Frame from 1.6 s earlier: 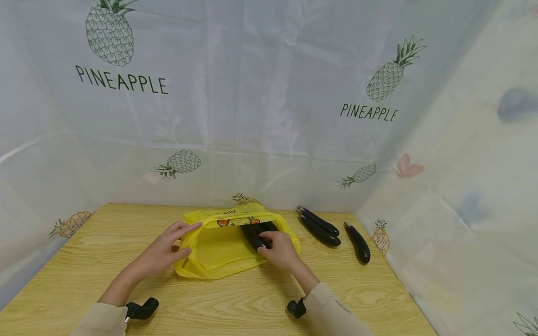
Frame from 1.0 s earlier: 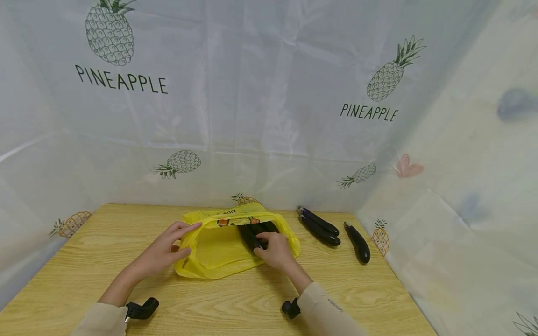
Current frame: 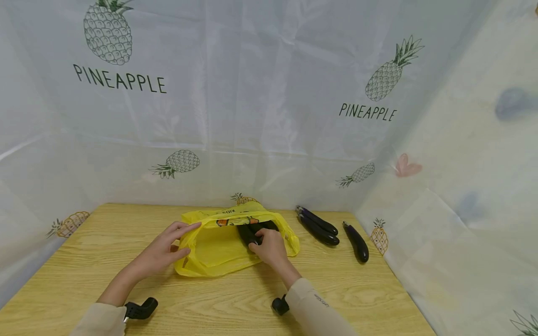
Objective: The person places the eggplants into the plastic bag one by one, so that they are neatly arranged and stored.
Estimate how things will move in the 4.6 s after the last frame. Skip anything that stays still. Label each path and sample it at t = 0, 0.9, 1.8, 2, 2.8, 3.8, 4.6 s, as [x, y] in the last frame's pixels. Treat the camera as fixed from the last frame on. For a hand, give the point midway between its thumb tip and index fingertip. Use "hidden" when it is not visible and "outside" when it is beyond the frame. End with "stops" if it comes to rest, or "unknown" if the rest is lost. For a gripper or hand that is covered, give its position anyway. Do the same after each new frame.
right hand: [252, 243] [253, 243] [290, 235] [302, 232] [325, 234] [326, 239] [325, 244]

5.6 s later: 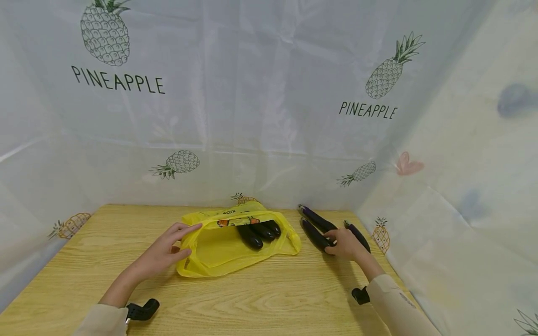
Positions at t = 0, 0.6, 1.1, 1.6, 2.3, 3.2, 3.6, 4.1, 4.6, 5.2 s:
dark purple eggplant: [317, 237] [316, 234] [308, 234] [296, 238] [278, 244] [259, 245] [253, 243] [247, 240] [243, 239] [238, 239]
right hand: [327, 247] [326, 244] [319, 246] [307, 250] [290, 257] [270, 258] [261, 255] [253, 249] [247, 247] [242, 247]

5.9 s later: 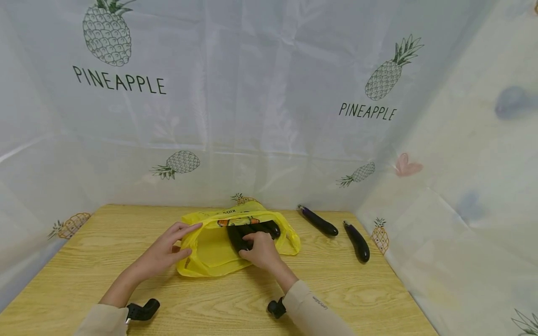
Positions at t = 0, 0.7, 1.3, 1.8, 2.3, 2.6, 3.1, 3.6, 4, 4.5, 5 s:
right hand: [240, 248] [237, 244] [238, 245] [245, 243] [279, 234] [300, 228] [319, 225] [326, 226] stops

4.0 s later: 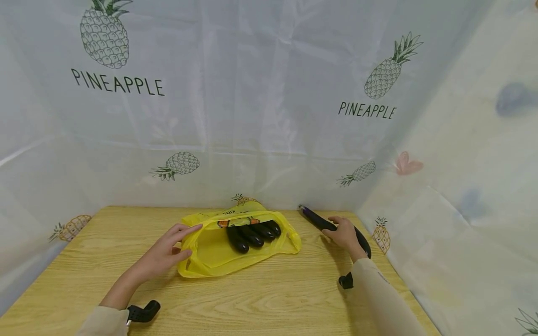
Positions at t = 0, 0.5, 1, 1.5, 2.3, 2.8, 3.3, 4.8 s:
dark purple eggplant: [319, 221] [319, 221] [318, 223] [318, 225] [313, 231] [304, 238] [288, 245] [240, 242]
right hand: [329, 227] [328, 228] [328, 230] [329, 233] [323, 239] [314, 249] [299, 256] [243, 253]

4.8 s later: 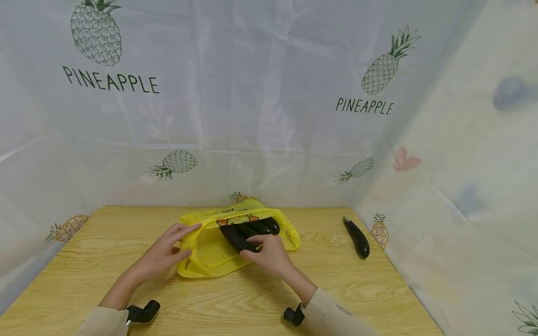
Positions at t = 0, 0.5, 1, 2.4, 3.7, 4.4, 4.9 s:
dark purple eggplant: [238, 241] [230, 242] [227, 245] [223, 240] stops
right hand: [242, 252] [234, 253] [235, 257] [224, 250] [265, 239] [339, 232] [362, 238]

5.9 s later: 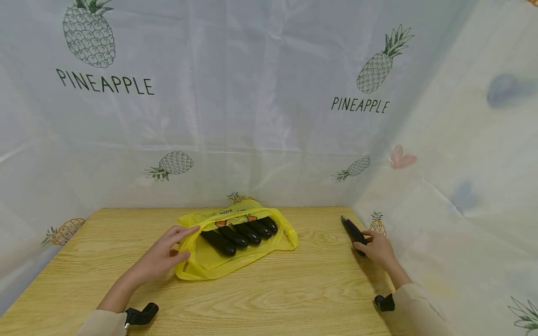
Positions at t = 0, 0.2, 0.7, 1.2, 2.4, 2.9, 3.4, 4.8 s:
dark purple eggplant: [355, 234] [353, 235] [351, 236] [333, 236] [261, 245] [239, 246] [221, 248] [209, 254]
right hand: [363, 242] [363, 242] [360, 243] [341, 245] [268, 255] [242, 255] [225, 257] [212, 264]

